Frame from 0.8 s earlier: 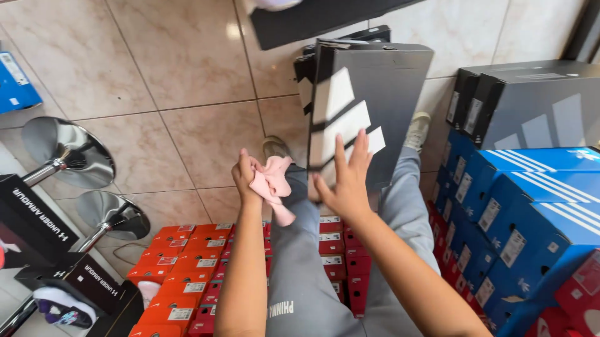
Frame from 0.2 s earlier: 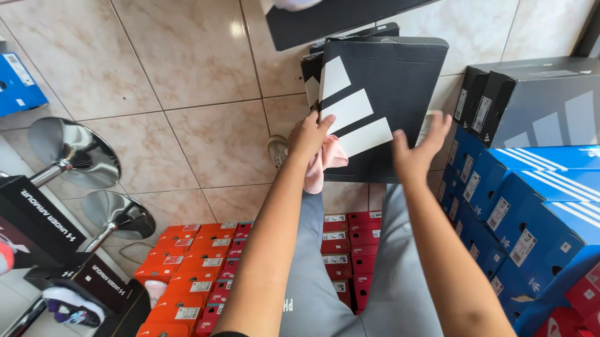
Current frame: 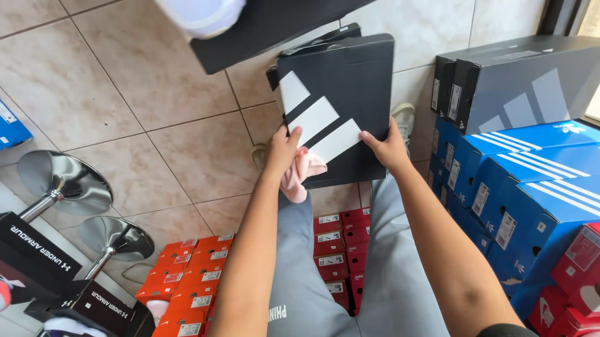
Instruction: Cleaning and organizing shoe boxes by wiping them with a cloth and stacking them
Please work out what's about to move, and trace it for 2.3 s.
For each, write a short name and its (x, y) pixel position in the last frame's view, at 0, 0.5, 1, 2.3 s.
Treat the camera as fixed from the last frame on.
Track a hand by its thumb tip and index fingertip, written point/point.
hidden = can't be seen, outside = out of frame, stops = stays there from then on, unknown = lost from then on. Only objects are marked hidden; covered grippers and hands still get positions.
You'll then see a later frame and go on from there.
black Adidas shoe box: (337, 110) (331, 136) (329, 133) (577, 89)
pink cloth: (302, 172) (339, 209) (283, 171) (505, 146)
left hand: (300, 131)/(295, 133) (325, 180)/(330, 195) (283, 152)/(275, 157) (513, 128)/(484, 139)
right hand: (360, 134)/(381, 113) (347, 117)/(337, 94) (369, 132)/(383, 114) outside

